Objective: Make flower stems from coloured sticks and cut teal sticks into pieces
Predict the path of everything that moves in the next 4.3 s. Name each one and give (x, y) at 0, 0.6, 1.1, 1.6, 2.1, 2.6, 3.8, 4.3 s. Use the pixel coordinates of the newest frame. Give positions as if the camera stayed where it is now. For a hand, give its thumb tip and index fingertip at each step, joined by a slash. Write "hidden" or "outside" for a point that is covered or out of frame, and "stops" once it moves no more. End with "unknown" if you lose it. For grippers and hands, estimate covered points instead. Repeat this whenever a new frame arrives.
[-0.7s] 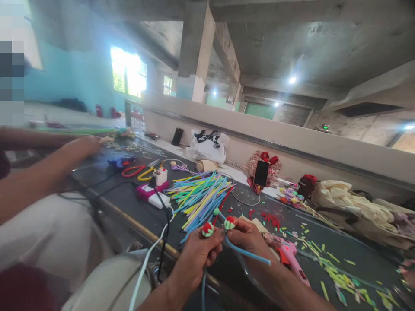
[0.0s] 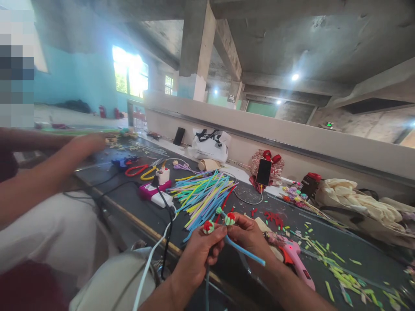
red and green flower on long blue stem: (208, 232) (205, 230) (204, 229) (207, 229) (208, 226) (233, 243) outside (273, 310)
red and green flower on short blue stem: (231, 235) (225, 233) (224, 220) (225, 219) (223, 216) (234, 216) outside outside
left hand: (227, 229)/(224, 237) (223, 226)/(220, 238) (221, 225)/(218, 234) (224, 227)/(223, 233) (222, 225)/(220, 235) (218, 222)/(233, 235) (244, 299)/(243, 294) (256, 289)/(256, 296)
right hand: (228, 231)/(229, 229) (227, 235)/(225, 233) (225, 240)/(223, 232) (223, 234)/(222, 235) (225, 229)/(227, 236) (236, 226)/(239, 233) (250, 301)/(257, 303) (276, 308)/(265, 302)

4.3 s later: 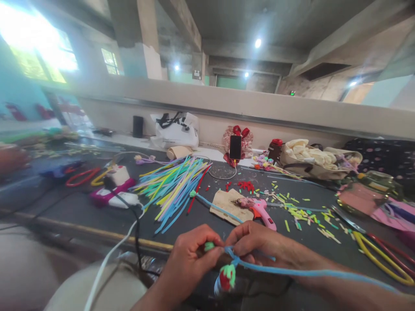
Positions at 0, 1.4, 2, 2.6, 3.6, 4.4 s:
red and green flower on long blue stem: (236, 260) (218, 226) (193, 199) (195, 206) (194, 200) (196, 215)
red and green flower on short blue stem: (228, 273) (217, 233) (184, 197) (197, 207) (184, 201) (188, 214)
left hand: (221, 250)/(222, 255) (209, 224)/(209, 227) (189, 206)/(188, 208) (189, 210)/(188, 214) (188, 210)/(184, 211) (194, 217)/(187, 215)
right hand: (238, 258)/(229, 257) (213, 204)/(213, 205) (204, 215)/(208, 218) (210, 221)/(205, 224) (199, 220)/(204, 223) (204, 199)/(199, 200)

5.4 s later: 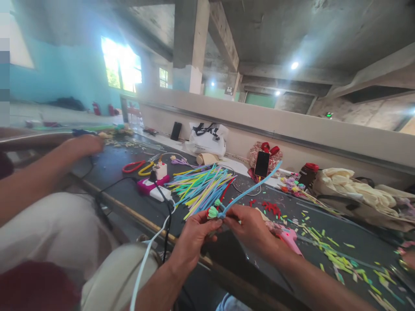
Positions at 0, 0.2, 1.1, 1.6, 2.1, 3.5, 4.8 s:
red and green flower on long blue stem: (224, 213) (224, 213) (233, 226) (238, 234) (231, 218) (218, 202) (223, 218)
red and green flower on short blue stem: (214, 213) (214, 213) (228, 230) (237, 241) (226, 212) (225, 185) (232, 211)
left hand: (223, 222)/(221, 217) (223, 223)/(222, 222) (223, 228)/(222, 231) (229, 238)/(232, 244) (230, 224)/(227, 226) (211, 208)/(211, 199) (227, 221)/(228, 217)
right hand: (226, 220)/(226, 223) (225, 221)/(225, 223) (231, 234)/(229, 238) (234, 218)/(236, 217) (241, 217)/(241, 220) (227, 196)/(222, 201) (228, 222)/(227, 220)

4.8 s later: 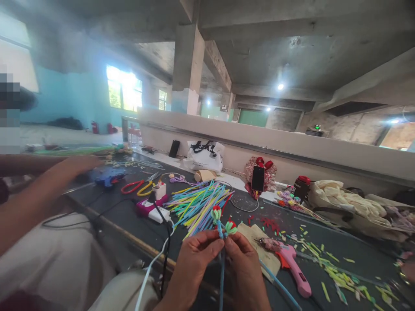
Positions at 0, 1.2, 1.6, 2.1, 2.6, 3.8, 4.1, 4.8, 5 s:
red and green flower on long blue stem: (222, 237) (236, 243) (237, 245) (243, 258) (227, 245) (236, 244) (234, 244) (237, 247) (240, 247)
red and green flower on short blue stem: (230, 229) (240, 236) (241, 237) (252, 259) (237, 248) (246, 245) (243, 244) (246, 253) (248, 250)
left hand: (225, 240)/(227, 235) (232, 258)/(234, 269) (234, 258)/(235, 269) (232, 265)/(238, 263) (231, 253)/(231, 256) (235, 258)/(233, 251) (232, 253)/(234, 255) (233, 253)/(226, 268) (236, 252)/(229, 268)
right hand: (227, 241)/(226, 239) (236, 251)/(234, 255) (237, 253)/(236, 256) (250, 276)/(246, 247) (258, 255)/(255, 240) (237, 252)/(236, 250) (236, 253)/(236, 255) (234, 257)/(231, 253) (236, 256)/(235, 252)

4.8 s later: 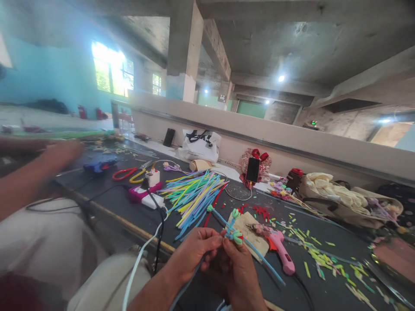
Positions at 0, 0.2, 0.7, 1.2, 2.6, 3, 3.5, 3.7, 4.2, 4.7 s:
red and green flower on long blue stem: (229, 232) (232, 231) (242, 228) (229, 225) (198, 212) (201, 209) (199, 208) (199, 208) (197, 210) (205, 201)
red and green flower on short blue stem: (237, 238) (239, 235) (253, 221) (237, 225) hidden hidden hidden hidden hidden hidden
red and green flower on long blue stem: (248, 244) (248, 244) (248, 244) (248, 244) (216, 214) (216, 212) (210, 210) (205, 213) (206, 219) (215, 203)
left hand: (224, 237)/(217, 250) (227, 236)/(220, 251) (230, 245)/(233, 259) (226, 240)/(226, 244) (201, 214)/(200, 222) (205, 216)/(203, 224) (202, 214)/(204, 215) (204, 215)/(204, 214) (203, 211)/(203, 217) (214, 204)/(211, 212)
right hand: (225, 240)/(223, 237) (228, 239)/(226, 236) (245, 226)/(242, 226) (227, 233)/(225, 231) (223, 215)/(221, 218) (214, 212)/(216, 221) (213, 216)/(210, 216) (203, 223)/(201, 224) (206, 224)/(210, 232) (220, 218)/(215, 214)

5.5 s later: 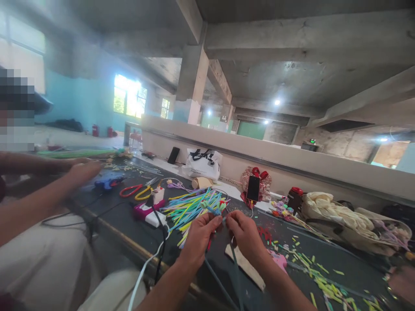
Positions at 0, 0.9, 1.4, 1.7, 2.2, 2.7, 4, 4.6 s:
red and green flower on long blue stem: (213, 214) (209, 223) (215, 227) (215, 229) (218, 229) (217, 225) (202, 222) (201, 222)
red and green flower on long blue stem: (226, 222) (227, 239) (230, 238) (229, 239) (232, 245) (226, 237) (211, 234) (213, 239)
left hand: (222, 217)/(221, 226) (227, 238)/(225, 237) (230, 236)/(229, 241) (230, 237)/(230, 240) (231, 242)/(231, 245) (227, 239)/(228, 244) (209, 230)/(209, 230) (207, 228)/(206, 227)
right hand: (227, 218)/(226, 227) (226, 235)/(228, 250) (235, 249)/(234, 248) (238, 250)/(235, 259) (235, 256)/(232, 266) (227, 247)/(223, 260) (211, 233)/(213, 250) (216, 235)/(215, 249)

